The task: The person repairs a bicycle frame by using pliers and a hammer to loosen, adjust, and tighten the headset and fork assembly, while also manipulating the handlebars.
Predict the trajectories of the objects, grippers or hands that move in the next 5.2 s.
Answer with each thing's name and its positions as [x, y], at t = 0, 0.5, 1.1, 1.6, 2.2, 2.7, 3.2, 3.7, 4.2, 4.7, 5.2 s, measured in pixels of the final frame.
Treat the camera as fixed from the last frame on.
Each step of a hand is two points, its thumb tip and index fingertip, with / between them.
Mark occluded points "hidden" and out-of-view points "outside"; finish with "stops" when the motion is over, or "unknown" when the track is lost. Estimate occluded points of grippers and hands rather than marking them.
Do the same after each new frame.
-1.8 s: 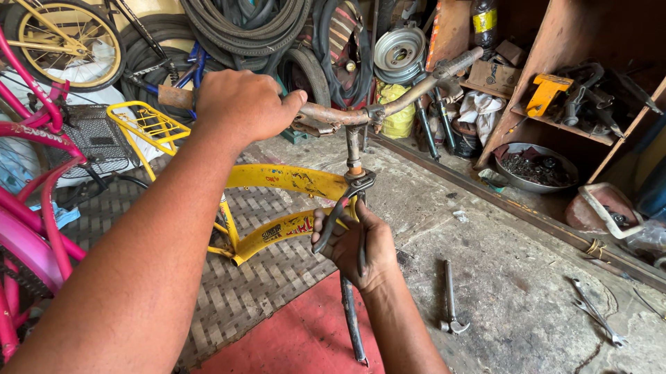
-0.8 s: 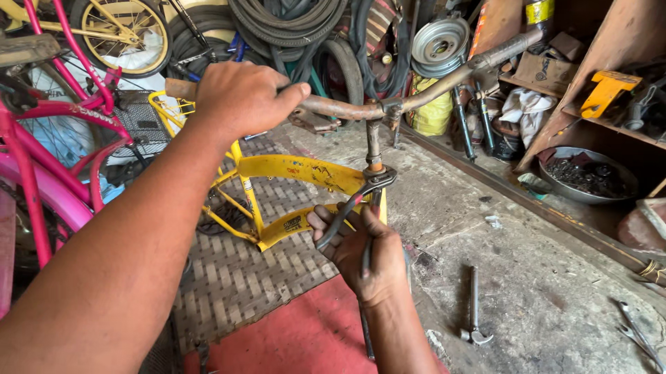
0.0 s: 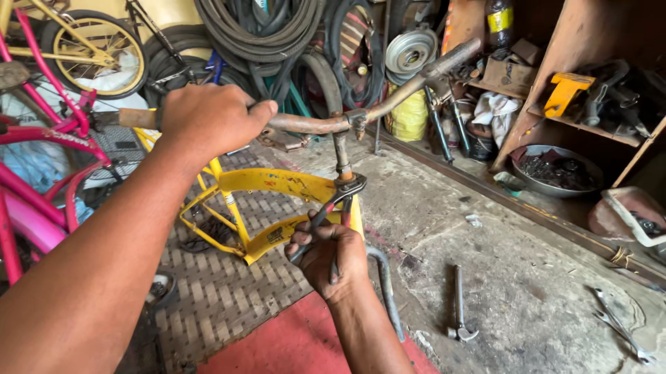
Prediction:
yellow bicycle frame with fork: [286, 184] [271, 188] [276, 204] [188, 193] [182, 191] [210, 186] [213, 177] [213, 188] [221, 189] [212, 189] [231, 189]
rusty bicycle handlebar: [354, 121] [354, 121] [355, 123] [355, 120] [352, 117] [366, 117] [363, 117] [379, 115] [278, 123] [368, 121] [304, 77]
red-handled pliers: [335, 210] [364, 216] [378, 206] [374, 206] [370, 204] [390, 200] [401, 198] [379, 202] [405, 208] [394, 207] [380, 201]
left hand: [272, 110]/[242, 123] [280, 106]/[250, 120] [311, 132]/[307, 125] [304, 131]/[303, 127] [302, 130]/[300, 128] [318, 113]/[315, 118] [317, 115]/[309, 128] [327, 99]/[325, 104] [314, 140]/[305, 133] [320, 114]/[317, 128] [351, 91]/[348, 92]
right hand: [320, 229]/[321, 212] [357, 250]/[350, 245] [406, 234]/[400, 209] [398, 232]/[398, 213] [401, 223]/[397, 200] [421, 217]/[430, 204] [437, 210]/[434, 190] [400, 236]/[423, 216] [432, 218]/[425, 197] [401, 230]/[420, 195] [395, 232]/[414, 216]

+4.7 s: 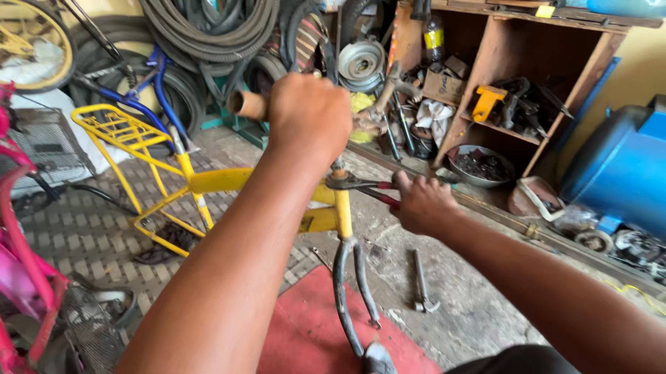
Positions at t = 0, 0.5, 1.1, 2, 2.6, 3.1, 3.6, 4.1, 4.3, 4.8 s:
yellow bicycle frame with fork: [231, 180] [236, 181] [235, 180] [318, 166] [270, 172] [265, 194] [250, 166] [274, 181] [271, 174] [251, 175]
rusty bicycle handlebar: [366, 116] [299, 76] [288, 85] [361, 120] [333, 121] [327, 140] [326, 146] [320, 138] [322, 133] [334, 122]
red-handled pliers: [379, 190] [369, 185] [380, 180] [383, 278] hidden hidden hidden hidden hidden [384, 283]
left hand: [335, 109]/[329, 121] [355, 91]/[349, 91] [344, 98]/[337, 94] [300, 143]/[302, 111] [320, 175]/[313, 166] [321, 173]/[317, 168] [320, 171]/[318, 160] [325, 184]/[321, 170] stops
right hand: [388, 208]/[398, 179] [385, 209]/[397, 196] [405, 194]/[400, 180] [386, 288]/[387, 292] [331, 198]/[327, 190] [324, 218]/[318, 204] [324, 226]/[318, 212] [323, 215]/[317, 202] [324, 208]/[319, 197] [368, 124]/[376, 111]

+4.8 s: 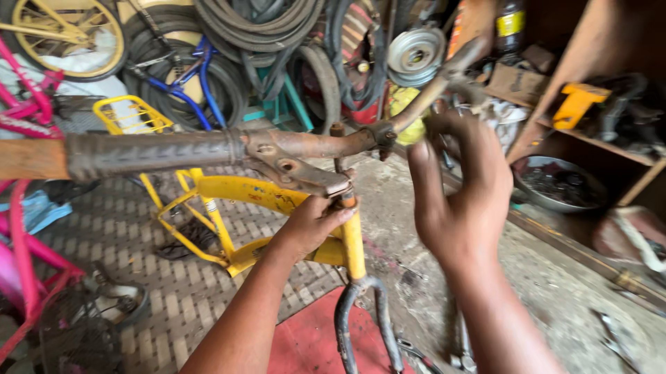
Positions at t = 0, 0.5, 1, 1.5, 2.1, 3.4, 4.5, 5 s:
yellow bicycle frame with fork: [265, 194] [263, 197] [268, 190] [196, 217] [170, 223] [266, 183] [352, 204] hidden
rusty bicycle handlebar: [377, 135] [366, 145] [351, 125] [328, 140] [322, 162] [393, 115] [409, 132] hidden
left hand: [351, 212]/[354, 189] [353, 212]/[350, 197] [363, 184]/[355, 173] [321, 173]/[301, 144] [269, 154]/[269, 136] [359, 161]/[360, 148] [402, 164]/[384, 159] unknown
right hand: [416, 151]/[431, 132] [355, 164]/[359, 109] [292, 204]/[289, 110] [329, 163]/[316, 140] [303, 206]/[305, 155] [327, 163]/[341, 132] [522, 196]/[552, 111] [598, 197]/[642, 149]

